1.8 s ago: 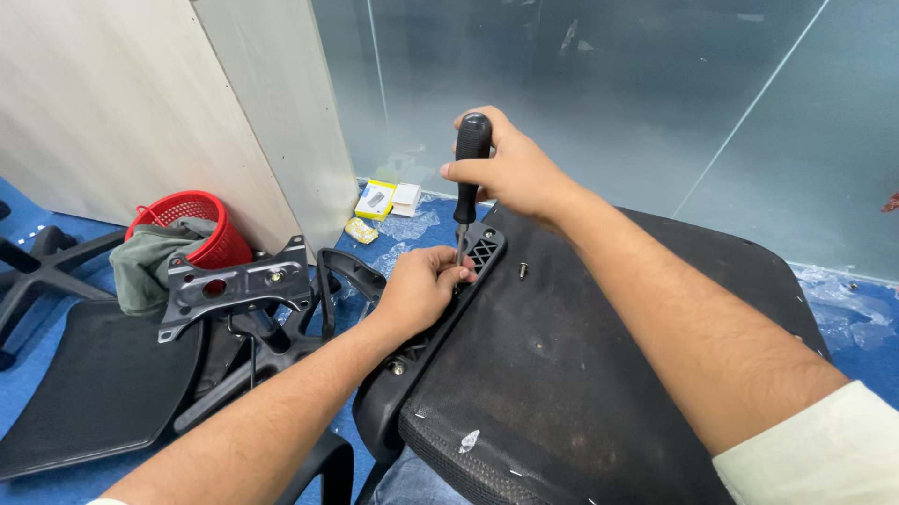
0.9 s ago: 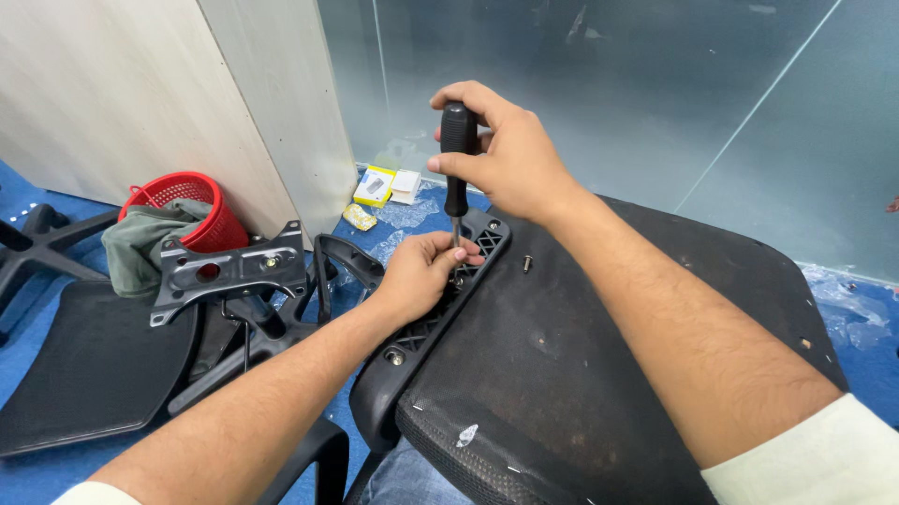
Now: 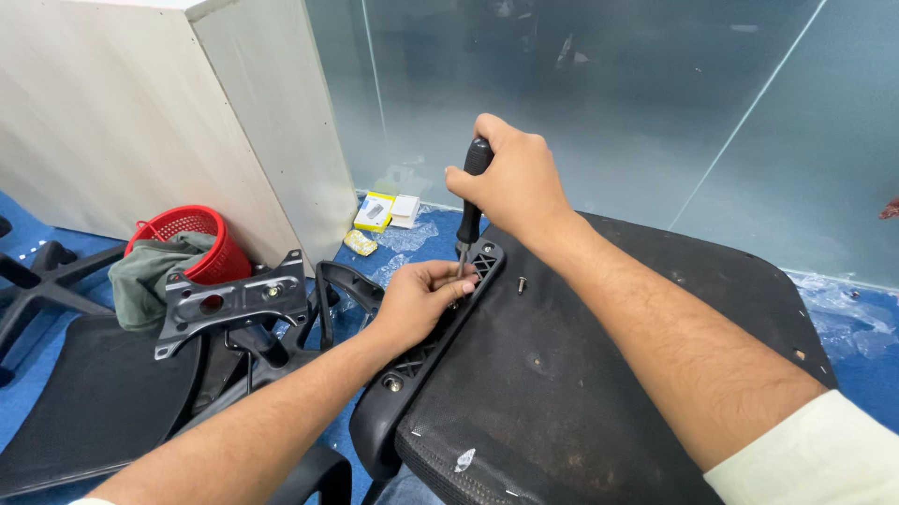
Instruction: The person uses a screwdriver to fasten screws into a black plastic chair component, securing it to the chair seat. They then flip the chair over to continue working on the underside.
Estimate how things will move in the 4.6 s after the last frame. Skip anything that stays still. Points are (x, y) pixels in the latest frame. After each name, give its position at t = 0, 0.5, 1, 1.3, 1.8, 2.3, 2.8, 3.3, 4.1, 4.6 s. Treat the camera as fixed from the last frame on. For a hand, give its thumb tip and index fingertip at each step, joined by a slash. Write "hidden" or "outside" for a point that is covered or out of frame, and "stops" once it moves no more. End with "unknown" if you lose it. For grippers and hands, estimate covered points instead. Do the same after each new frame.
black-handled screwdriver: (471, 215) (469, 209) (452, 215) (456, 214) (472, 210) (535, 207) (504, 222) (436, 270) (409, 283) (404, 275)
left hand: (468, 284)/(473, 274) (463, 276)/(475, 277) (466, 276)/(475, 278) (470, 277)/(483, 266) (460, 283)/(475, 252) (448, 304)/(450, 266) (444, 308)/(439, 291) (378, 373)/(411, 327) (371, 357)/(406, 286) (436, 285)/(417, 317)
right hand: (450, 170)/(485, 161) (455, 183)/(470, 155) (431, 194)/(416, 128) (424, 184)/(455, 155) (441, 176)/(455, 176) (534, 145)/(554, 147) (518, 163)/(530, 163) (433, 208)/(452, 206) (375, 241)/(410, 210) (345, 241)/(352, 173)

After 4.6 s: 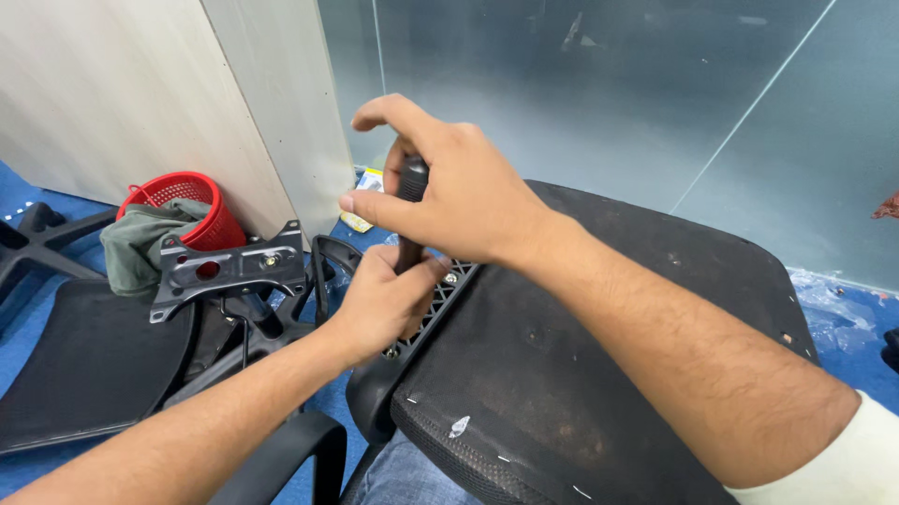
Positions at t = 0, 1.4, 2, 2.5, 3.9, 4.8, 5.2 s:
black-handled screwdriver: (410, 247) (403, 255) (403, 252) (395, 249) (386, 252) (378, 262) (372, 262)
left hand: (441, 261)/(420, 292) (390, 329)/(413, 346) (395, 338)/(408, 327) (400, 338)/(409, 325) (399, 351)/(420, 327) (400, 287)/(389, 282) (390, 291)/(382, 300)
right hand: (355, 206)/(363, 137) (367, 205)/(413, 190) (376, 209)/(352, 173) (357, 209)/(351, 145) (341, 212)/(353, 169) (314, 180)/(333, 213) (348, 221)/(302, 164)

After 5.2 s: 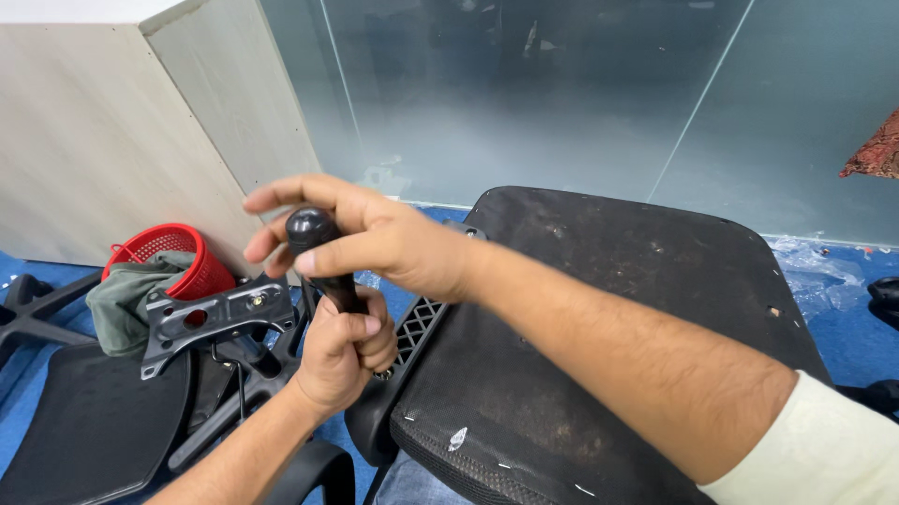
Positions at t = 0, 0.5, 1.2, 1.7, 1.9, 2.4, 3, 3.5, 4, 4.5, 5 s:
black-handled screwdriver: (344, 295) (343, 295) (358, 267) (368, 274) (368, 277) (363, 280) (372, 280) (376, 280) (369, 286) (371, 283) (372, 280)
left hand: (369, 319)/(363, 328) (365, 316)/(370, 319) (396, 274)/(372, 294) (405, 293)/(380, 296) (400, 292)/(373, 306) (405, 289)/(381, 310) (406, 291)/(400, 304) (415, 311)/(390, 297) (406, 299)/(396, 295) (415, 321)/(388, 323) (424, 307)/(385, 314)
right hand: (310, 261)/(259, 211) (303, 271)/(269, 230) (325, 240)/(297, 202) (329, 247)/(291, 202) (314, 238)/(317, 222) (305, 233)/(299, 214) (324, 198)/(338, 232) (296, 206)/(336, 239) (320, 197)/(343, 230) (324, 197)/(337, 238) (312, 199)/(312, 226)

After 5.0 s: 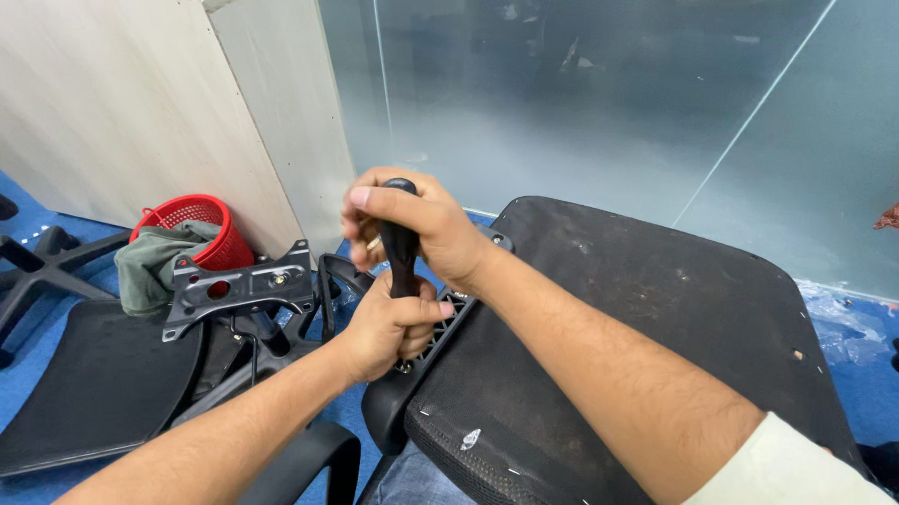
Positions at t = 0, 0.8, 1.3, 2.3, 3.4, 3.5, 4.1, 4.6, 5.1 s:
left hand: (448, 306)/(409, 308) (446, 294)/(432, 308) (445, 295)/(428, 307) (440, 302)/(431, 288) (443, 301)/(416, 309) (442, 301)/(416, 312) (444, 289)/(425, 303) (430, 291)/(416, 302) (436, 315)/(414, 311)
right hand: (358, 186)/(353, 212) (381, 185)/(383, 191) (379, 182)/(384, 208) (415, 163)/(395, 216) (362, 169)/(364, 228) (367, 174)/(365, 231) (385, 163)/(408, 215) (354, 179)/(370, 236) (379, 171)/(371, 220)

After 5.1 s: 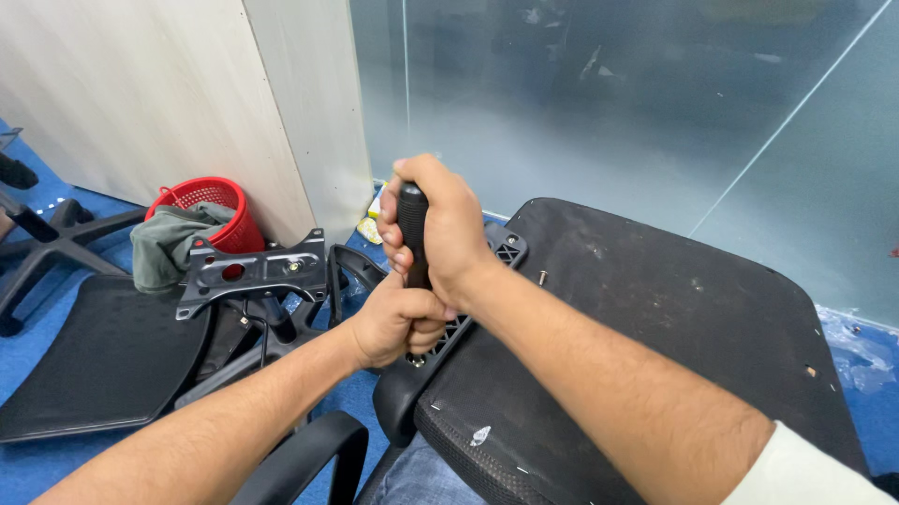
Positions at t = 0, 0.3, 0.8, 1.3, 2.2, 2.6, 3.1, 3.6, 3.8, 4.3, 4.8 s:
black-handled screwdriver: (417, 272) (422, 273) (422, 274) (430, 281) (479, 258) (597, 187) (576, 163) (553, 163) (553, 165) (541, 165) (535, 167)
left hand: (450, 309)/(429, 303) (450, 311)/(420, 309) (458, 288)/(451, 286) (455, 316)/(434, 307) (473, 309)/(481, 288) (491, 237)/(469, 249) (501, 235)/(498, 260) (493, 236)/(498, 262) (488, 236)/(495, 263) (487, 237)/(498, 262) (484, 240)/(488, 265)
right hand: (405, 159)/(394, 208) (394, 162)/(405, 217) (426, 165)/(412, 206) (411, 152)/(416, 228) (487, 190)/(489, 192) (653, 104)/(638, 121) (631, 80)/(607, 100) (610, 88)/(577, 98) (608, 89)/(575, 99) (586, 93)/(553, 108) (566, 96)/(542, 113)

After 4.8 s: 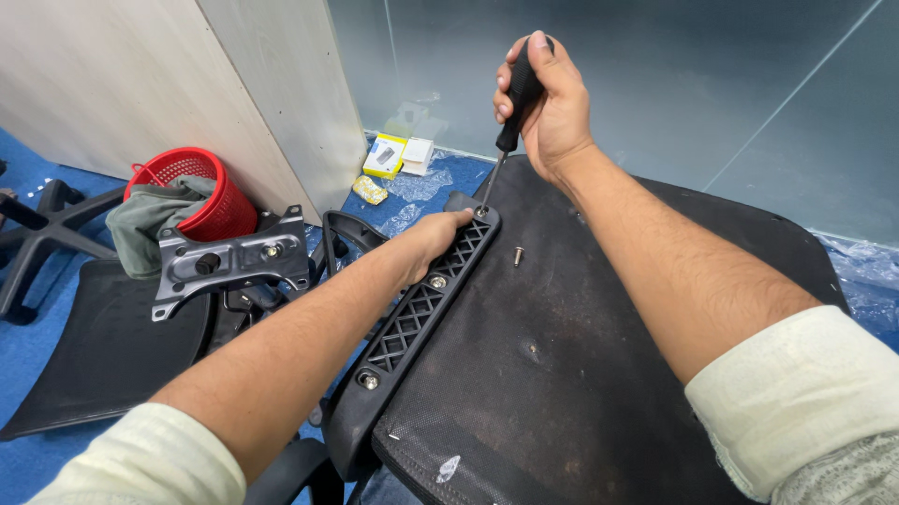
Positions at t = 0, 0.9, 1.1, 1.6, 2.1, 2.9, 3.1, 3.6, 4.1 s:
black-handled screwdriver: (511, 129) (496, 128) (495, 130) (487, 150) (554, 165) (766, 295) (840, 304) (883, 329) (786, 334)
black plastic lattice armrest: (414, 316) (414, 316) (414, 316) (414, 316) (414, 316) (408, 309) (407, 310) (412, 312) (392, 374)
left hand: (467, 213)/(474, 239) (494, 175)/(478, 156) (482, 231)/(457, 239) (485, 242)/(463, 256) (481, 236)/(461, 253) (405, 326)/(417, 346) (393, 337)/(409, 335) (397, 351)/(397, 323) (517, 264)/(491, 246)
right hand: (543, 33)/(516, 58) (516, 126)/(494, 99) (508, 127)/(489, 101) (497, 142)/(490, 121) (576, 119)/(611, 149) (751, 342)/(784, 367) (798, 348)/(810, 368) (830, 368)/(850, 374) (778, 369)/(817, 353)

